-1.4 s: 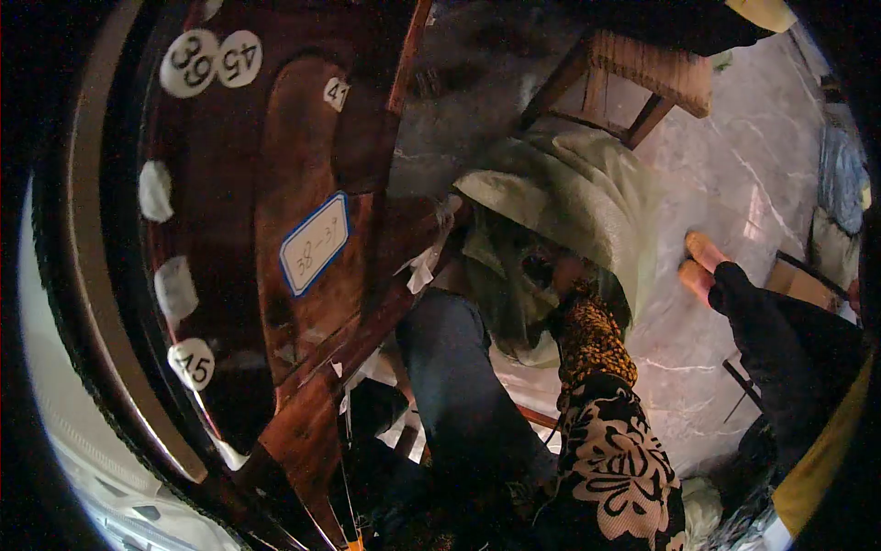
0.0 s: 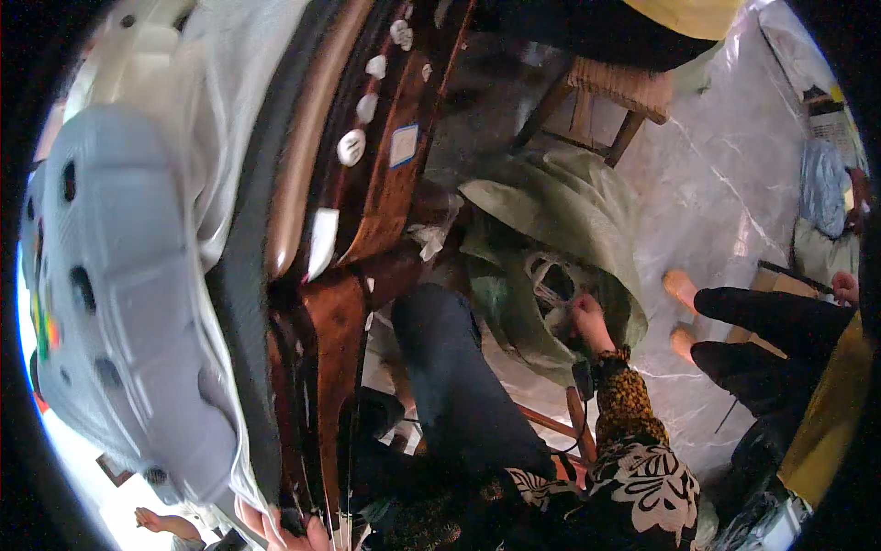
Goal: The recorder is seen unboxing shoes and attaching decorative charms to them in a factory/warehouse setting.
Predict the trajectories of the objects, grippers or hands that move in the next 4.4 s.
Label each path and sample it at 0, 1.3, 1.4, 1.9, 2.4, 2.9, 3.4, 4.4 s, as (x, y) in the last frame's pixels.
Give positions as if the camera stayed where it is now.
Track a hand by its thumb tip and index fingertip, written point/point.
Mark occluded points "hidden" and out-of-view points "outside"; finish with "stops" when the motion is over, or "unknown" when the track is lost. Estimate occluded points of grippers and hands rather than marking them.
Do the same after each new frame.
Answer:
clear plastic shoe bag with barcode: (553, 285) (543, 252) (543, 258) (544, 256) (563, 233) (558, 229) (519, 236) outside
white clog with rainbow and star charms: hidden hidden hidden hidden (543, 240) (534, 232) (498, 242) (477, 544)
white clog with pink and orange charms: hidden (545, 250) (545, 255) (546, 253) (576, 226) (585, 223) (550, 222) outside
left hand: (301, 506)/(277, 487) (527, 361)/(542, 331) (526, 350)/(546, 321) (532, 331)/(545, 312) (509, 344)/(524, 323) (529, 321)/(534, 287) (450, 273)/(462, 259) outside
right hand: (574, 301)/(572, 301) (574, 302)/(574, 301) (572, 315)/(573, 313) (573, 313)/(575, 310) (603, 279)/(607, 276) (610, 289)/(617, 287) (578, 317)/(582, 311) outside

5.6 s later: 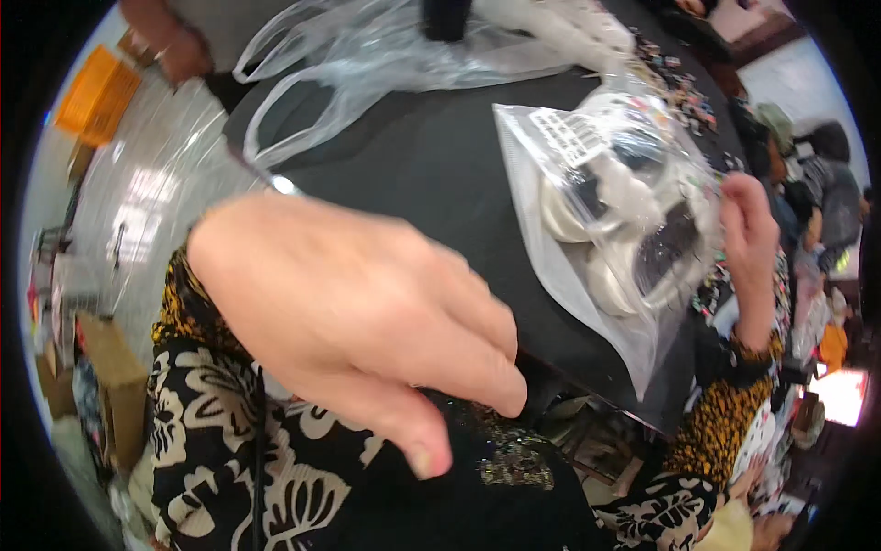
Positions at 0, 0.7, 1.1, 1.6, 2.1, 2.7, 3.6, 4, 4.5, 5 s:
clear plastic shoe bag with barcode: (613, 227) (623, 210) stops
white clog with pink and orange charms: (658, 248) (662, 221) stops
bundled black cable: hidden hidden (381, 254) (381, 254) (354, 275) (313, 296) (183, 224) (240, 169) (215, 310) (208, 403)
left hand: (412, 477)/(493, 405) (443, 219)/(483, 229) (403, 43)/(456, 61) outside/(462, 13) (414, 11)/(432, 31) (246, 152)/(265, 150) (379, 372)/(416, 345) (382, 330)/(390, 306) (510, 290)/(509, 279) (615, 244)/(591, 242)
right hand: (729, 196)/(724, 183) (695, 272)/(693, 264) (654, 292)/(649, 277) (522, 381)/(479, 360) (353, 435)/(340, 423) (367, 335)/(344, 325) (377, 241)/(375, 208) (360, 205)/(361, 157) (273, 258)/(256, 210) (342, 316)/(301, 305)

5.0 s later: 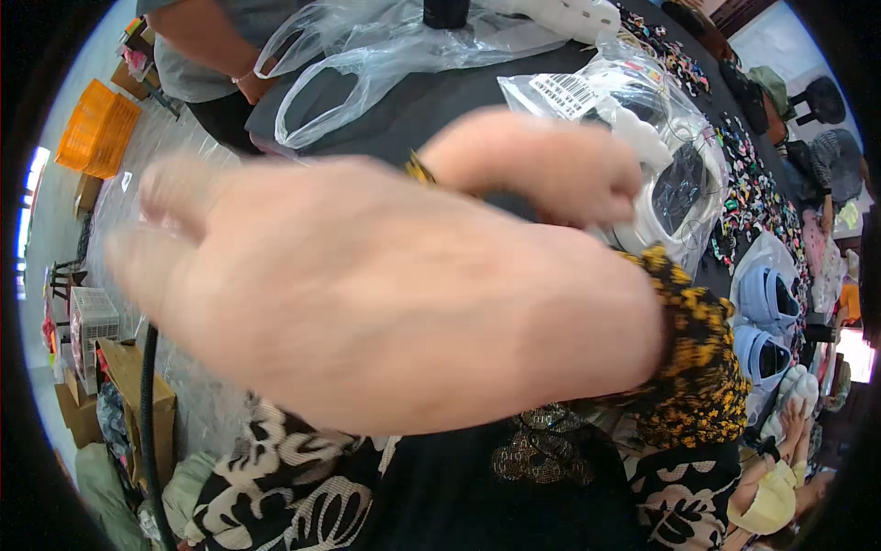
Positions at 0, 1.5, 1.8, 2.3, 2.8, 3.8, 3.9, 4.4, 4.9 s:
bundled black cable: (147, 399) (147, 399) (376, 329) (395, 323) (396, 332) (450, 318) (442, 326) (427, 350) (410, 356)
left hand: (634, 221)/(607, 220) outside outside outside outside (531, 39)/(510, 53) (484, 104)/(459, 109) (429, 309)/(450, 303) (407, 332)/(410, 324)
right hand: (288, 312)/(244, 301) (364, 385)/(340, 394) (455, 368)/(414, 356) (423, 354)/(425, 345) (407, 351)/(445, 335) (493, 352)/(499, 339) (485, 354)/(488, 341) (468, 337)/(465, 332) (464, 351)/(468, 343)

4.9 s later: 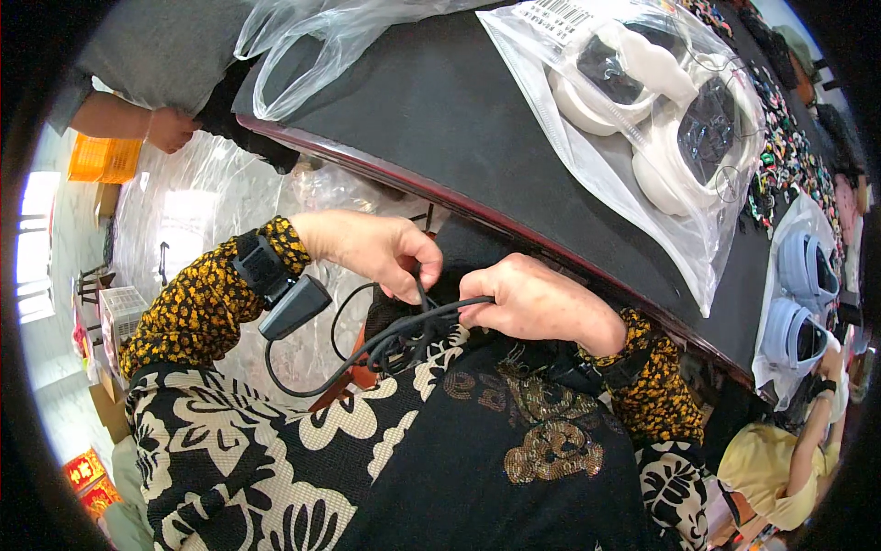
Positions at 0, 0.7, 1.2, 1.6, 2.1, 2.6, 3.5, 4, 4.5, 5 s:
clear plastic shoe bag with barcode: (640, 121) (640, 121) (640, 121) (640, 121) (640, 121) (640, 121) (640, 121) (659, 108) (700, 129) (692, 140)
white clog with rainbow and star charms: (619, 69) (619, 69) (619, 69) (619, 69) (619, 69) (619, 69) (619, 69) (625, 68) (665, 84) (665, 99)
white clog with pink and orange charms: (698, 132) (698, 132) (698, 132) (698, 132) (698, 132) (698, 132) (698, 132) (707, 124) (742, 122) (733, 112)
bundled black cable: (413, 331) (439, 270) (574, 188) (574, 215) (439, 248) stops
left hand: (411, 306)/(415, 297) (349, 288)/(340, 298) (368, 286)/(377, 295) (369, 178)/(403, 175) unknown
right hand: (471, 322)/(475, 312) (499, 283)/(498, 277) (591, 221)/(598, 201) (604, 249)/(608, 235) (568, 342)/(570, 285) unknown

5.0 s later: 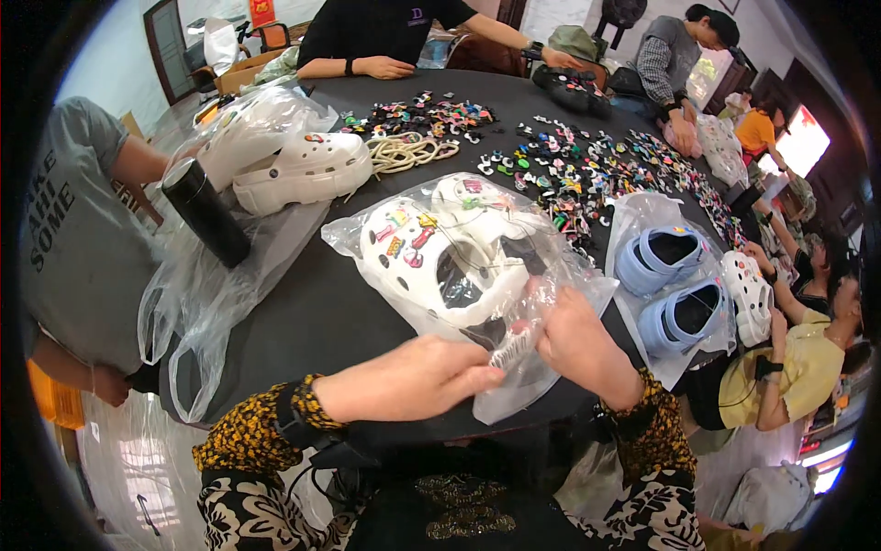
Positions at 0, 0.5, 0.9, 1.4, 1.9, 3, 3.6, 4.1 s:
clear plastic shoe bag with barcode: (471, 287) (480, 281) (478, 288) (485, 292) (474, 290) (378, 224) (390, 219) (427, 186)
white clog with rainbow and star charms: (434, 269) (438, 264) (442, 297) (436, 300) (453, 316) (582, 309) (588, 285) (490, 297)
white clog with pink and orange charms: (496, 227) (493, 220) (488, 230) (486, 231) (496, 232) (626, 234) (641, 225) (557, 228)
left hand: (492, 370)/(474, 373) (396, 182)/(388, 194) (395, 204)/(385, 214) (411, 203)/(394, 215) (381, 177)/(383, 187) (269, 147)/(267, 136) (445, 314)/(456, 277) (444, 304)/(450, 279)
right hand: (523, 326)/(532, 295) (499, 302)/(509, 285) (520, 310)/(526, 292) (518, 305)/(514, 275) (532, 308)/(537, 284) (638, 313)/(657, 294) (645, 300)/(657, 289) (550, 319)/(565, 295)

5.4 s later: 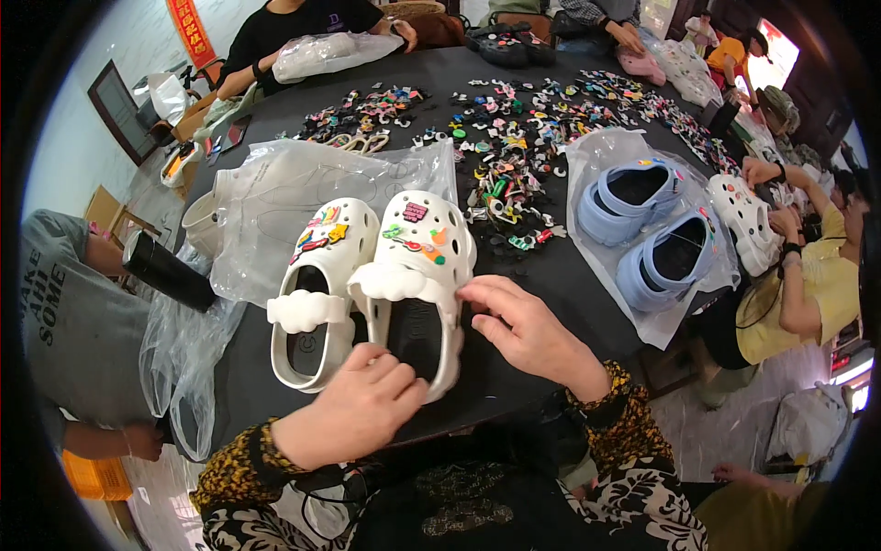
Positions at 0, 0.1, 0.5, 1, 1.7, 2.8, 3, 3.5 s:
white clog with rainbow and star charms: (322, 287) (319, 281) (298, 271) stops
white clog with pink and orange charms: (416, 282) (404, 282) (378, 293) (384, 291) (377, 301) (382, 291) stops
small pink shoe charm: hidden hidden hidden (480, 214) (513, 108) (429, 236) (430, 243) (429, 253)
left hand: (400, 407)/(411, 388) (363, 405)/(377, 389) (301, 397)/(316, 378) (337, 327)/(342, 315) (544, 386)/(526, 323) (328, 329)/(338, 333) (360, 323)/(370, 319) (380, 310)/(386, 291)
right hand: (480, 318)/(465, 292) (491, 307)/(477, 288) (527, 187)/(518, 182) (485, 213)/(497, 208) (530, 108)/(522, 103) (432, 231)/(425, 224) (430, 239)/(424, 231) (437, 244)/(431, 239)

